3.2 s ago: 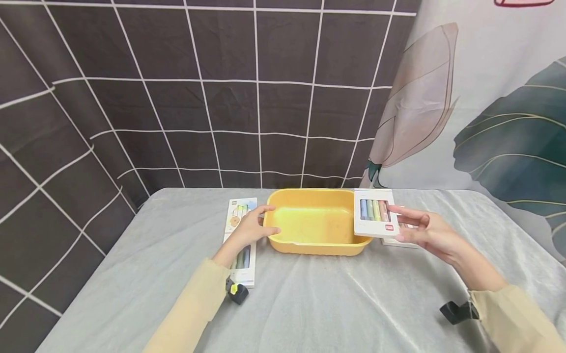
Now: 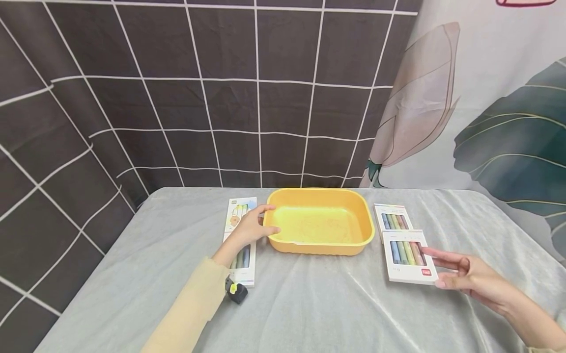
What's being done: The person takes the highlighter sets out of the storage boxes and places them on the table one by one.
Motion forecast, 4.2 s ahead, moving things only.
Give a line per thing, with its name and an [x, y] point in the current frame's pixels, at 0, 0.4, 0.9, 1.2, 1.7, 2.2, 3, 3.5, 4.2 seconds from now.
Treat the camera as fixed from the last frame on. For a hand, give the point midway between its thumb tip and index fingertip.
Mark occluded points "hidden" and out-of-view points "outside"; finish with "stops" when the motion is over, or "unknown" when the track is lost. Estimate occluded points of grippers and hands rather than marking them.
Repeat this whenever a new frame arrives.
white box of pastel highlighters: [409, 256] [410, 260] [412, 263] [412, 266] [412, 271] [413, 272] stops
right hand: [438, 268] [439, 271] [441, 275] [441, 278] [440, 281] [441, 284] [443, 287] [446, 285] [447, 276]

